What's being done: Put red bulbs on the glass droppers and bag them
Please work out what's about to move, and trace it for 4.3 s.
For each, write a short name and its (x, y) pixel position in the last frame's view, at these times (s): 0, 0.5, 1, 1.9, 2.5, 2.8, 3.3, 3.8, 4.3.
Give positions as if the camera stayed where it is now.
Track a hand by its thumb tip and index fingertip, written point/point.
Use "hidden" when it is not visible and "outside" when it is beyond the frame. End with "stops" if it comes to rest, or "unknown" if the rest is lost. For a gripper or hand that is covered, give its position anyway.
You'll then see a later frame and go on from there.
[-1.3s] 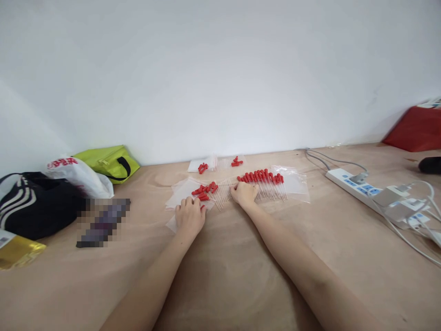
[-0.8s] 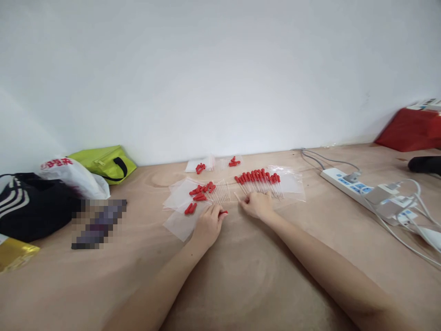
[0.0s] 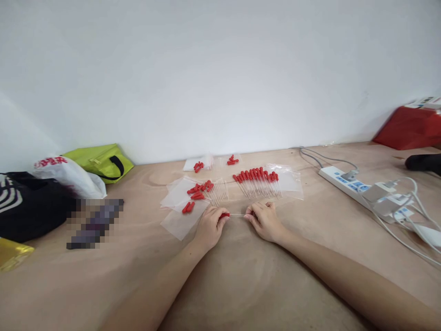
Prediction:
red rubber bulb: (225, 215) (228, 220) (228, 221) (231, 201) (279, 183) hidden hidden hidden hidden
clear glass dropper tube: (238, 216) (240, 219) (239, 219) (243, 207) hidden hidden hidden hidden hidden
left hand: (227, 216)/(229, 217) (230, 220)/(232, 223) (231, 221)/(232, 225) (224, 213)/(223, 199) (227, 220)/(229, 219) (222, 214)/(223, 211) (200, 194)/(197, 187) (217, 186)/(216, 181) (225, 191)/(226, 185)
right hand: (247, 214)/(248, 218) (246, 216)/(248, 220) (246, 216)/(246, 222) (247, 209)/(247, 212) (273, 182)/(274, 183) (244, 189)/(244, 191) (232, 190)/(232, 191) (242, 200)/(243, 202) (249, 203)/(249, 205)

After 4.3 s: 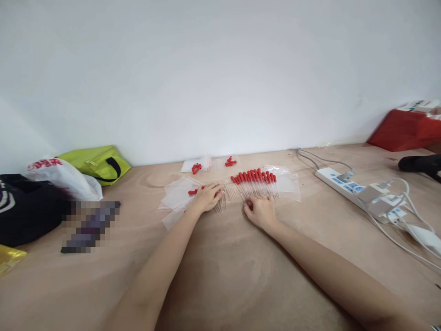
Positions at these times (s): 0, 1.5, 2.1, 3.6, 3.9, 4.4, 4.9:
red rubber bulb: hidden (226, 219) (227, 225) (268, 174) hidden hidden hidden
clear glass dropper tube: (243, 198) (237, 218) (235, 222) hidden hidden hidden hidden
clear glass dropper tube: hidden hidden hidden hidden hidden (227, 196) (241, 210)
left hand: (223, 193)/(224, 187) (227, 220)/(228, 222) (230, 224)/(230, 228) (221, 219)/(222, 219) (203, 204)/(201, 203) (206, 203)/(207, 204) (226, 217)/(221, 218)
right hand: (247, 205)/(247, 206) (244, 218)/(239, 220) (242, 219)/(238, 223) (262, 181)/(265, 182) (228, 195)/(232, 199) (229, 200)/(233, 202) (251, 214)/(243, 211)

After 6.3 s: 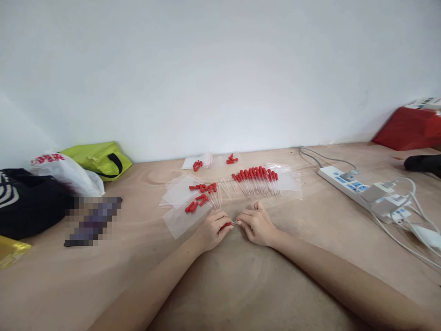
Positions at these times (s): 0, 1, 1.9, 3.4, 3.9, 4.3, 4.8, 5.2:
red rubber bulb: (227, 225) (275, 178) hidden hidden hidden hidden hidden hidden
red rubber bulb: hidden (203, 201) (204, 199) (222, 213) (224, 213) (224, 215) (226, 221) (227, 223)
clear glass dropper tube: hidden hidden hidden (237, 209) (235, 213) (235, 215) (234, 219) (233, 221)
left hand: (232, 226)/(233, 227) (227, 220)/(230, 213) (203, 202)/(201, 204) (222, 215)/(226, 213) (226, 214)/(228, 215) (226, 216)/(228, 217) (229, 221)/(228, 223) (230, 223)/(230, 225)
right hand: (240, 221)/(238, 226) (271, 179)/(271, 181) (237, 186)/(238, 189) (245, 211)/(241, 213) (242, 213)/(238, 215) (242, 213)/(237, 215) (239, 217)/(237, 221) (235, 220)/(234, 225)

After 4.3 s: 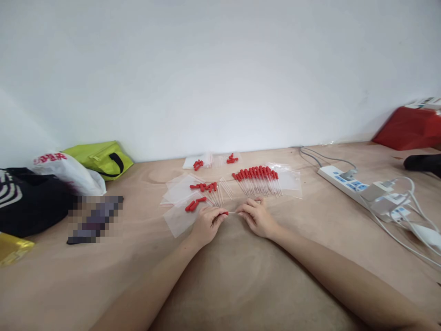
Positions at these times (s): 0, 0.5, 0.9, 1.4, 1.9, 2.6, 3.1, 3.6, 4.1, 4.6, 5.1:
red rubber bulb: (225, 213) (226, 219) (227, 221) (264, 166) (278, 182) hidden hidden hidden hidden hidden hidden
clear glass dropper tube: (235, 213) (234, 218) (233, 220) (270, 177) hidden hidden hidden hidden hidden hidden hidden
red rubber bulb: hidden hidden hidden hidden hidden hidden hidden (214, 197) (221, 211) (221, 214) (225, 220)
clear glass dropper tube: hidden hidden hidden hidden hidden hidden (238, 197) (247, 199) (235, 209) (233, 213) (234, 218)
left hand: (227, 214)/(229, 215) (230, 219)/(229, 222) (231, 221)/(231, 223) (226, 219)/(228, 219) (227, 220)/(229, 221) (215, 208)/(208, 191) (213, 190)/(208, 188) (214, 201)/(219, 198) (225, 217)/(218, 219) (224, 216)/(226, 212) (228, 222)/(229, 224)
right hand: (242, 212)/(237, 214) (240, 216)/(237, 220) (235, 218)/(234, 223) (273, 181)/(270, 181) (276, 182)/(275, 182) (230, 187)/(231, 190) (241, 204)/(244, 202) (251, 204)/(247, 202) (244, 212)/(240, 213) (241, 213)/(236, 215) (242, 217)/(239, 220)

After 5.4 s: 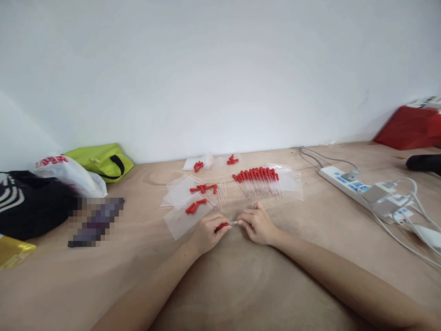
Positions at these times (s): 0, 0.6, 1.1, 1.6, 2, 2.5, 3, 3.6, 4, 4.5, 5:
red rubber bulb: (223, 225) (225, 223) (223, 224) (223, 221) (225, 221) (223, 222) (222, 224) (261, 184) (255, 181) hidden hidden
small clear zip bag: (184, 220) (184, 220) (184, 220) (184, 220) (184, 220) (184, 220) (184, 220) (184, 220) (184, 220) (184, 220) (180, 195)
left hand: (230, 226)/(230, 228) (230, 226)/(231, 228) (227, 223)/(227, 233) (225, 222)/(228, 226) (226, 221)/(227, 226) (227, 222)/(227, 228) (228, 225)/(229, 230) (225, 219)/(225, 211) (226, 222)/(228, 219) (204, 202)/(202, 196) (212, 194)/(212, 185)
right hand: (240, 221)/(239, 226) (239, 220)/(240, 226) (239, 222)/(240, 222) (241, 219)/(240, 224) (240, 221)/(239, 219) (242, 220)/(240, 219) (237, 220)/(239, 230) (255, 187)/(253, 185) (252, 182)/(253, 181) (227, 188)/(229, 190) (238, 198)/(241, 201)

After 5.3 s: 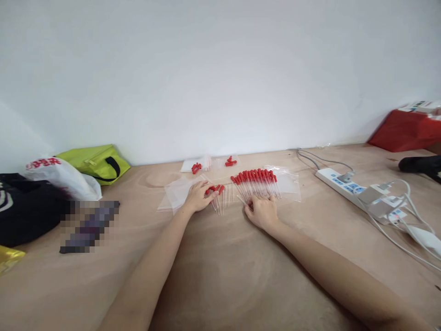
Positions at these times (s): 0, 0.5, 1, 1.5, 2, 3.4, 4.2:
clear glass dropper tube: (243, 200) (245, 200) (237, 215) (235, 218) (234, 223) hidden hidden
small clear zip bag: (180, 195) (183, 196) (186, 203) stops
left hand: (216, 192)/(216, 186) (217, 184)/(216, 185) (221, 221)/(227, 220) (224, 221)/(228, 221) (228, 226)/(231, 228) (220, 220)/(219, 223) (199, 205)/(199, 205)
right hand: (248, 204)/(250, 206) (250, 203)/(249, 200) (248, 217)/(240, 217) (243, 219)/(234, 219) (242, 222)/(234, 224) (241, 189)/(241, 188) (238, 201)/(241, 204)

